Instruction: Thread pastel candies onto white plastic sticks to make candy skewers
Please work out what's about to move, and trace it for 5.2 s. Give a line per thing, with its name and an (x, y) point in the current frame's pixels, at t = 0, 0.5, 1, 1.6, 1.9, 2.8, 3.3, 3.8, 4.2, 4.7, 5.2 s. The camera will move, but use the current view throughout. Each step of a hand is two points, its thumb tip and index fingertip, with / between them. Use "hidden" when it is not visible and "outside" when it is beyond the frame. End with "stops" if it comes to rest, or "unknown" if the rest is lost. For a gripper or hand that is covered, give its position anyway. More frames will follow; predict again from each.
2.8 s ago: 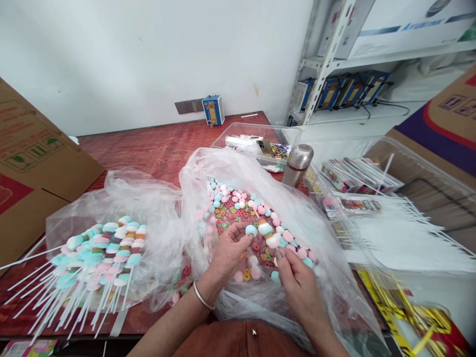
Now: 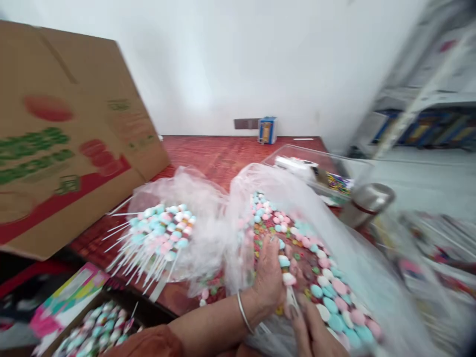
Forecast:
pastel candy skewer: (286, 271) (210, 220) hidden hidden hidden hidden hidden hidden hidden hidden hidden
white stick threaded with candies: hidden hidden hidden hidden hidden (312, 316) outside outside (350, 349) (347, 326) (314, 307)
blue and white candy: (280, 244) (214, 213) hidden hidden hidden hidden hidden hidden hidden hidden hidden
blue and white candy: hidden hidden hidden hidden hidden hidden hidden hidden (319, 308) (324, 306) (305, 273)
left hand: (275, 236)/(282, 247) (219, 215)/(222, 207) (156, 208)/(157, 216) (263, 309)/(267, 311) (251, 320)/(254, 322) (283, 298)/(292, 300) (318, 301)/(326, 307) (315, 298)/(321, 292) (316, 312)/(317, 309) (333, 321)/(327, 301) (313, 283)/(304, 269)

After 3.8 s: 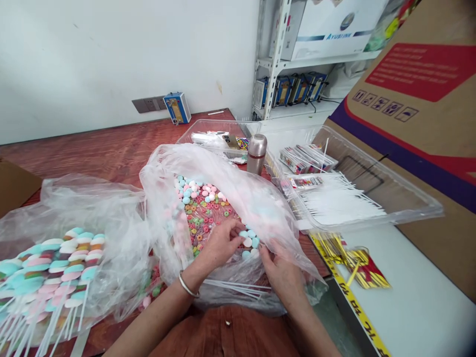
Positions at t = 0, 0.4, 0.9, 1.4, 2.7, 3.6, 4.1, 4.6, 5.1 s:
white stick threaded with candies: (267, 268) (265, 256) (261, 243) (241, 245) (246, 244) (245, 240) (244, 242) (250, 241) (256, 245)
blue and white candy: hidden (248, 243) (247, 239) (231, 224) (242, 236) (240, 233) (240, 234) (246, 232) (251, 235)
left hand: (243, 238)/(247, 231) (247, 247)/(248, 244) (252, 246)/(249, 235) (236, 229)/(230, 222) (202, 221)/(211, 217) (234, 223)/(235, 220) (235, 226)/(236, 224) (226, 232)/(229, 234) (232, 237)/(236, 240)
right hand: (263, 245)/(260, 243) (261, 245)/(257, 243) (251, 241)/(247, 233) (246, 255)/(236, 253) (252, 254)/(251, 265) (250, 249)/(249, 260) (249, 250)/(246, 261) (253, 249)/(247, 251) (259, 252)/(253, 254)

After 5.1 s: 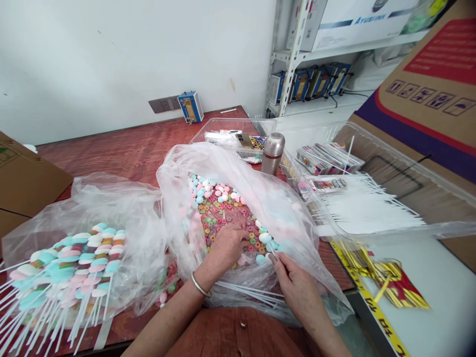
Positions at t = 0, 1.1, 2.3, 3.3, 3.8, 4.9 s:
white stick threaded with candies: (271, 249) (274, 256) (262, 253) (273, 246) (278, 230) (284, 242)
blue and white candy: (266, 238) (269, 246) (259, 246) (272, 244) (276, 225) (282, 235)
left hand: (245, 239)/(249, 243) (257, 237)/(257, 238) (253, 230)/(259, 238) (219, 200)/(227, 196) (227, 208)/(228, 208) (269, 236)/(271, 230)
right hand: (275, 258)/(267, 258) (279, 269)/(274, 278) (271, 272)/(261, 263) (274, 253)/(272, 265) (277, 237)/(270, 237) (286, 244)/(278, 238)

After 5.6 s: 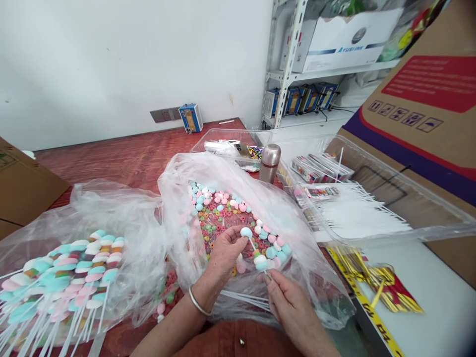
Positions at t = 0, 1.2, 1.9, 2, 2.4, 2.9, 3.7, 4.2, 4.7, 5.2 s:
white stick threaded with candies: (260, 261) (257, 244) (279, 254) (279, 258) (280, 257) (275, 262) (279, 259) (274, 259) (268, 259) (286, 247)
blue and white candy: (261, 264) (258, 247) (281, 257) (281, 261) (282, 260) (278, 266) (282, 263) (277, 263) (270, 263) (288, 249)
blue and white candy: (246, 232) (253, 235) (272, 245) (273, 250) (273, 249) (269, 253) (272, 251) (267, 252) (264, 251) (275, 245)
left hand: (252, 237)/(248, 230) (242, 242)/(248, 228) (262, 244)/(266, 247) (258, 240)/(261, 243) (257, 243)/(263, 243) (260, 243)/(262, 241) (254, 241)/(260, 243) (266, 241)/(264, 242) (260, 238)/(268, 245) (262, 236)/(268, 235)
right hand: (264, 275)/(262, 292) (264, 254)/(258, 262) (288, 267)/(285, 281) (288, 271)/(289, 289) (289, 271)/(285, 283) (286, 277)/(289, 295) (288, 274)/(289, 293) (285, 275)/(278, 281) (279, 279)/(272, 284) (291, 257)/(283, 264)

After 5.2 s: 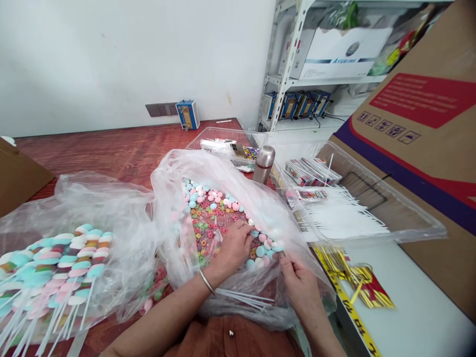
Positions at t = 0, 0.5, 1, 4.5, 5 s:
white stick threaded with candies: (276, 245) (279, 244) (260, 235) hidden hidden
blue and white candy: (277, 247) (280, 248) (261, 236) hidden hidden
blue and white candy: (265, 243) (275, 237) (256, 225) hidden hidden
left hand: (253, 234)/(259, 234) (254, 237)/(255, 231) (257, 246)/(251, 238) (63, 238)/(53, 241) (81, 238)/(69, 221)
right hand: (280, 255)/(272, 262) (279, 256)/(270, 256) (262, 246)/(255, 244) (257, 264)/(250, 263) (242, 291)/(240, 297)

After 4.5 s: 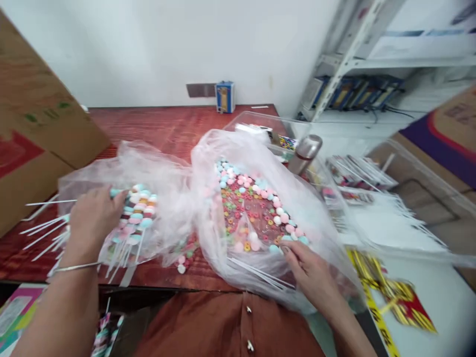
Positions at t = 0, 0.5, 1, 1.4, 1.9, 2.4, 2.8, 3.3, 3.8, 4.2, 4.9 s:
white plastic stick: hidden hidden (270, 251) (274, 249) (310, 255) (317, 251) (323, 247) (315, 245) (306, 242) (300, 241) (298, 236)
pastel blue candy: hidden hidden hidden hidden hidden hidden hidden (291, 245) (292, 236) (286, 232) (278, 222)
left hand: (129, 190)/(123, 190) (147, 191)/(140, 175) (260, 246)/(264, 245) (268, 242)/(267, 244) (276, 245)/(280, 248) (271, 247)/(275, 245) (282, 229)/(287, 227) (285, 247)/(288, 244) (300, 246)/(293, 236) (294, 241)/(288, 229) (283, 226)/(280, 219)
right hand: (288, 250)/(277, 248) (265, 271)/(262, 275) (274, 258)/(263, 245) (279, 259)/(267, 246) (313, 264)/(298, 259) (297, 249)/(291, 248) (319, 245)/(307, 240) (308, 247)/(298, 242) unknown

